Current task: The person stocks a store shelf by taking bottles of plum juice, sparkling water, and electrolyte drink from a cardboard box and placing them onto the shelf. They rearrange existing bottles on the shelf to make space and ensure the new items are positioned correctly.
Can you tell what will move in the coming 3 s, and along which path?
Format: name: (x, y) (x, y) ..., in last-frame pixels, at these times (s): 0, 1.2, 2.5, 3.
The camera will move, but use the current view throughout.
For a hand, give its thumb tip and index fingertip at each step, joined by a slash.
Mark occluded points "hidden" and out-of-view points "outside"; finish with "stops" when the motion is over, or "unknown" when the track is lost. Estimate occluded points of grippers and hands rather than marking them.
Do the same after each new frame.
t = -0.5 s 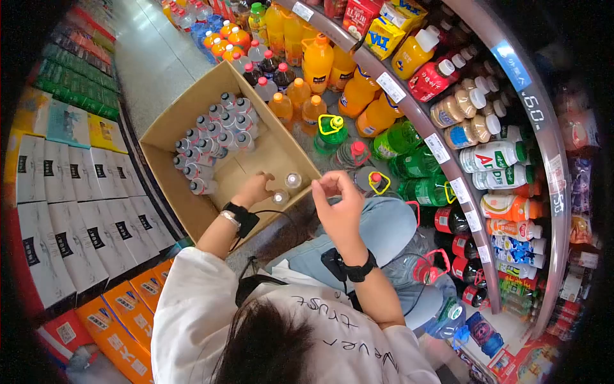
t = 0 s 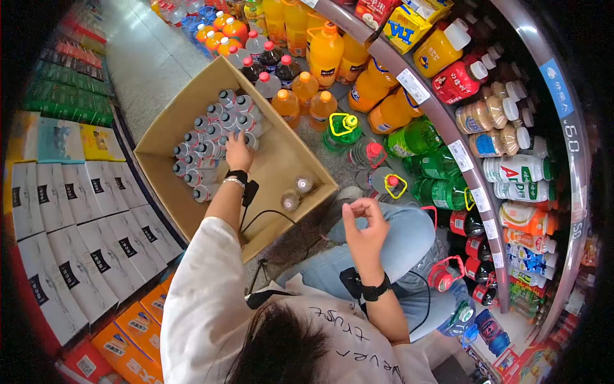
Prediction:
left hand: (250, 149)/(244, 132) (466, 354)/(500, 325) unknown
right hand: (345, 206)/(352, 207) (389, 306)/(431, 259) unknown

